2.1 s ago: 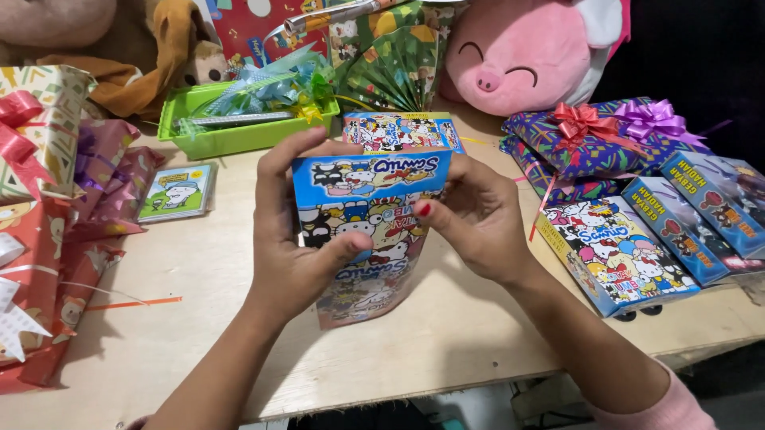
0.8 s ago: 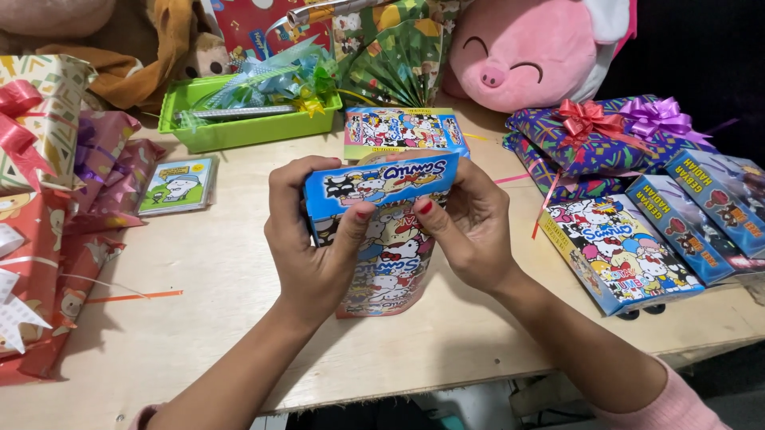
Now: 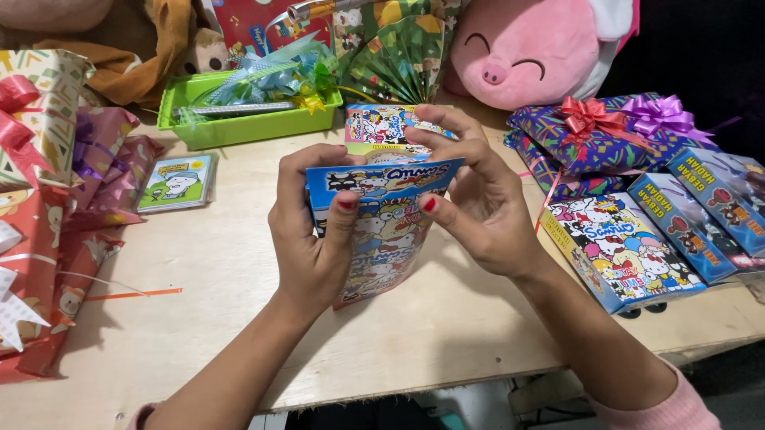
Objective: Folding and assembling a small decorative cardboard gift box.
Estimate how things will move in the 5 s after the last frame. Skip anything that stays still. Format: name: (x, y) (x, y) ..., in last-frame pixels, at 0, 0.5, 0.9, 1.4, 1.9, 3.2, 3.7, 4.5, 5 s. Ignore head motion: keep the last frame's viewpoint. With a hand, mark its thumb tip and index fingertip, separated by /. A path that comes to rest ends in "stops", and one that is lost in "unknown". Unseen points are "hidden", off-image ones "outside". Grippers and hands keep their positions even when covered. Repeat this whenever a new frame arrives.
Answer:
Sanrio cartoon cardboard box: (380, 228) (390, 229) (382, 224) (378, 225) (388, 221) (404, 205) (404, 207) (400, 215) (403, 224)
left hand: (345, 193)/(337, 156) (366, 220)/(349, 154) (318, 215)/(345, 186) (313, 213)/(337, 191) (328, 222)/(338, 194) (370, 194)/(378, 177) (367, 188)/(378, 189) (344, 198)/(361, 152) (349, 188)/(351, 165)
right hand: (424, 199)/(430, 166) (456, 181)/(448, 180) (449, 178)/(432, 178) (439, 181)/(415, 153) (430, 202)/(430, 161) (460, 164)/(448, 117) (458, 159)/(446, 132) (462, 185)/(453, 165) (477, 159)/(465, 158)

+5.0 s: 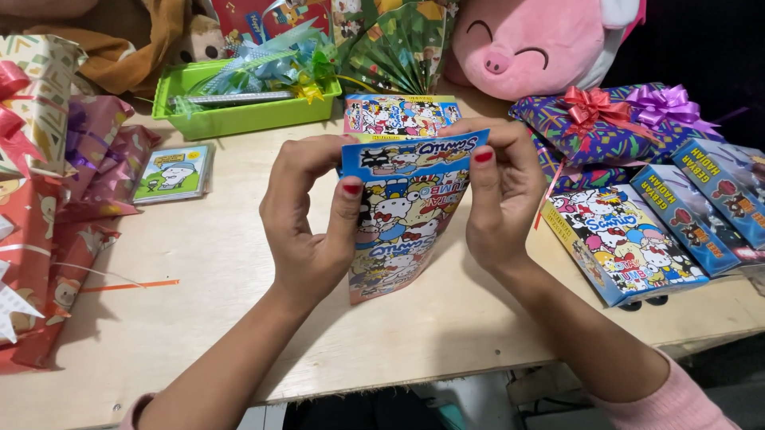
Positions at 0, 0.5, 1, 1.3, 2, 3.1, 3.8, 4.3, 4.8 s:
Sanrio cartoon cardboard box: (404, 215) (400, 213) (400, 216) (398, 220) (399, 225) (377, 229) (271, 172) (254, 163) (250, 164)
roll of clear tape: (384, 147) (384, 147) (384, 147) (384, 147) (384, 147) (384, 147) (384, 147) (384, 147) (370, 176)
left hand: (349, 178)/(351, 154) (363, 160)/(346, 195) (369, 169)/(378, 159) (372, 180)/(367, 165) (370, 193)/(364, 171) (366, 189)/(345, 173) (212, 118)/(193, 115) (176, 111)/(165, 111) (174, 111)/(156, 111)
right hand: (481, 148)/(468, 148) (469, 143)/(471, 173) (468, 156)/(431, 145) (431, 180)/(426, 146) (440, 190)/(423, 154) (449, 187)/(409, 152) (401, 206)/(408, 213) (385, 206)/(394, 214) (386, 216)/(402, 203)

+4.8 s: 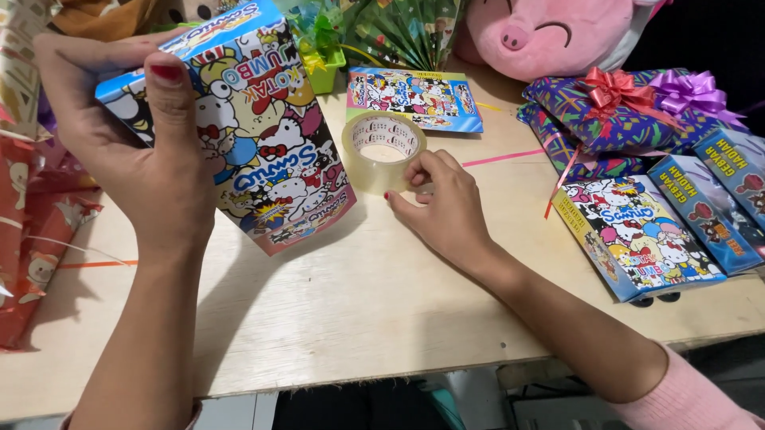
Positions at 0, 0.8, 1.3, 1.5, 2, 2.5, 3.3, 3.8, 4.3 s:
Sanrio cartoon cardboard box: (249, 131) (253, 134) (288, 238) (291, 230) (275, 218) (271, 213) (276, 183) (351, 146) (391, 258)
roll of clear tape: (382, 152) (382, 143) (386, 142) (387, 137) (382, 143) (377, 144) (385, 129) stops
left hand: (159, 60)/(139, 63) (161, 54)/(147, 56) (323, 133)/(311, 143) (330, 132)/(310, 141) (287, 109)/(278, 121) (277, 104)/(271, 118) (253, 75)/(242, 95) (369, 180)/(339, 142) (415, 311)/(420, 252)
right hand: (391, 198)/(408, 185) (403, 170)/(408, 170) (407, 171)/(422, 164) (389, 179)/(385, 139) (407, 170)/(400, 150) (407, 163)/(399, 159) (419, 175)/(408, 172) (474, 144)/(464, 158) (437, 244)/(449, 250)

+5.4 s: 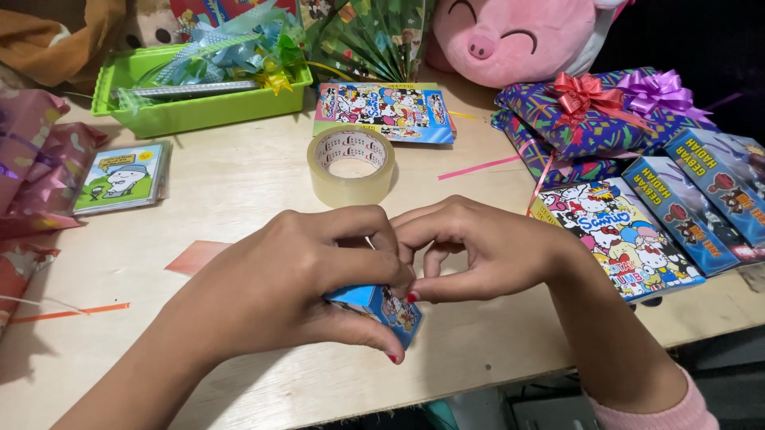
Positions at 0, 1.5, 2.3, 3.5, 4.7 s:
Sanrio cartoon cardboard box: (373, 306) (349, 251) (334, 244) (367, 194) (370, 192)
left hand: (401, 357)/(394, 295) (384, 283)/(364, 224) outside/(426, 307) (359, 211)/(299, 117) (344, 257)/(346, 211)
right hand: (407, 290)/(389, 289) (372, 220)/(373, 221) (382, 199)/(357, 144) (436, 163)/(389, 162) (380, 259)/(373, 200)

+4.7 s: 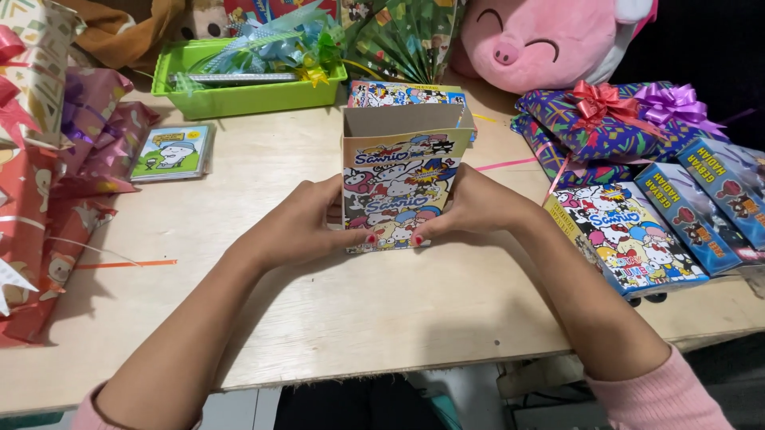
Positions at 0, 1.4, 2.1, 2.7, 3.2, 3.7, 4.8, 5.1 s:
Sanrio cartoon cardboard box: (400, 179) (376, 166) (376, 166) (376, 166) (376, 166) (385, 166) (408, 177) (407, 177)
green cartoon card packet: (172, 152) (172, 152) (177, 141) (140, 108) (339, 14) (434, 26) hidden hidden
left hand: (371, 238)/(375, 197) (129, 181)/(128, 139) (174, 174)/(181, 166) (75, 116)/(145, 91) (278, 37)/(294, 12) (374, 126)/(335, 22) (377, 170)/(360, 102) (373, 164)/(391, 142)
right hand: (404, 243)/(398, 191) (225, 214)/(217, 192) (191, 178)/(186, 170) (168, 121)/(133, 105) (426, 39)/outside (445, 46)/(460, 56) (443, 169)/(449, 129) (458, 162)/(436, 157)

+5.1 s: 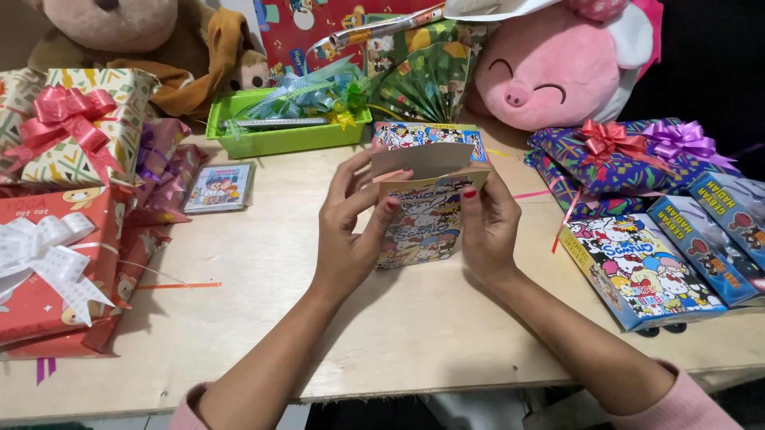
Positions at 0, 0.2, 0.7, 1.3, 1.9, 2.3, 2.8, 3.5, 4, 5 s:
Sanrio cartoon cardboard box: (424, 208) (425, 208) (422, 210) (426, 209) (426, 210) (423, 213) (420, 214) (421, 214) (420, 215) (411, 217)
left hand: (395, 197)/(410, 178) (394, 191)/(401, 184) (392, 183)/(366, 174) (401, 177)/(403, 161) (408, 180)/(412, 159) (407, 177)/(409, 157) (406, 170)/(411, 156) (406, 169)/(420, 156) (418, 193)/(418, 158) (399, 175)/(399, 167)
right hand: (471, 195)/(451, 190) (476, 175)/(460, 192) (471, 171)/(483, 148) (462, 179)/(449, 153) (443, 173)/(443, 155) (442, 174)/(438, 157) (438, 169)/(432, 155) (455, 165)/(438, 160) (446, 180)/(438, 158) (445, 177)/(430, 160)

